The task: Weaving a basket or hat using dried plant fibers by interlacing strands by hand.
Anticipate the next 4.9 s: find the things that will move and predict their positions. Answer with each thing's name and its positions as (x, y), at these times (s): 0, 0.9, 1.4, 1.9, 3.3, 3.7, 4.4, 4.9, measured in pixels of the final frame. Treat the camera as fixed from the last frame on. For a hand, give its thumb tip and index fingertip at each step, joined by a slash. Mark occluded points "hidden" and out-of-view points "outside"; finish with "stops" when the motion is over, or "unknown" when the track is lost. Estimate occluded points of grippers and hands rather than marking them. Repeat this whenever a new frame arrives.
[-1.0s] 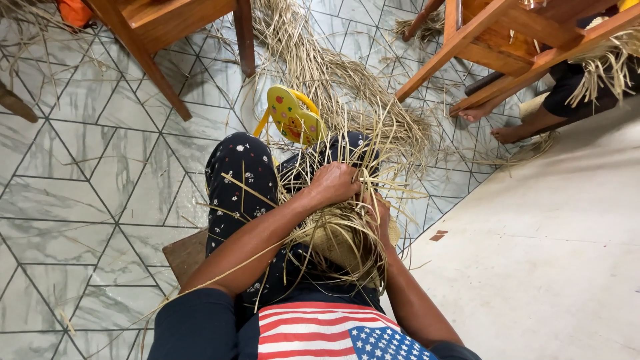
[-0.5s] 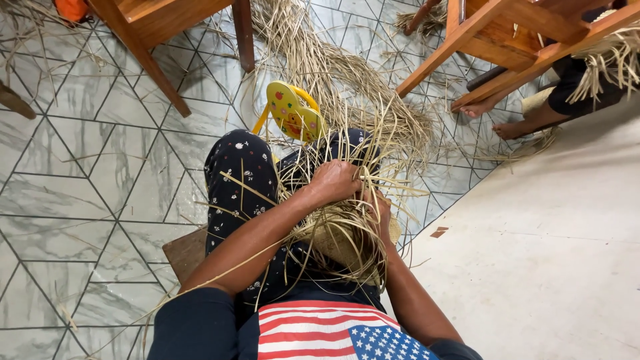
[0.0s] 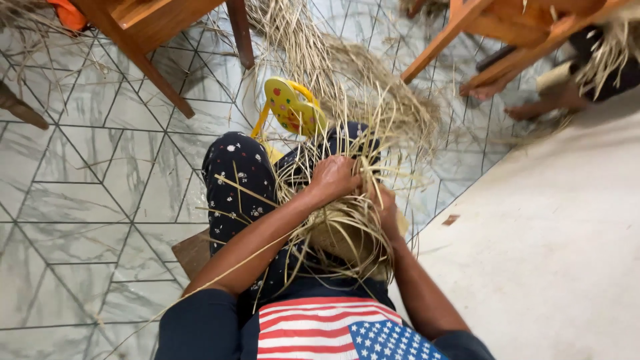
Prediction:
partly woven straw basket: (345, 224) (354, 225) (357, 232) stops
left hand: (357, 177)/(351, 179) (350, 183)/(344, 191) (346, 185)/(342, 187) (344, 188)/(342, 193) (354, 187)/(350, 193) (358, 187)/(349, 193) (347, 195)/(345, 197) (338, 199)/(335, 198)
right hand: (352, 196)/(352, 187) (357, 202)/(362, 194) (351, 172)/(349, 181) (363, 191)/(362, 185) (369, 210)/(359, 199) (373, 194)/(376, 192) (346, 227)/(347, 228) (359, 201)/(358, 198)

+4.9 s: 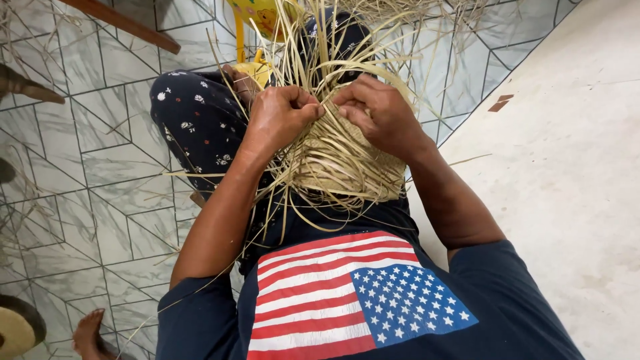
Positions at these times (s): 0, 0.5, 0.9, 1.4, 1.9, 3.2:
left hand: (317, 112)/(313, 112) (310, 104)/(310, 113) (313, 98)/(307, 106) (313, 97)/(314, 99) (314, 96)/(314, 101) (328, 93)/(320, 102)
right hand: (337, 110)/(335, 107) (326, 98)/(322, 97) (314, 85)/(316, 84) (326, 118)/(326, 119) (352, 115)/(344, 104) (330, 80)/(339, 102)

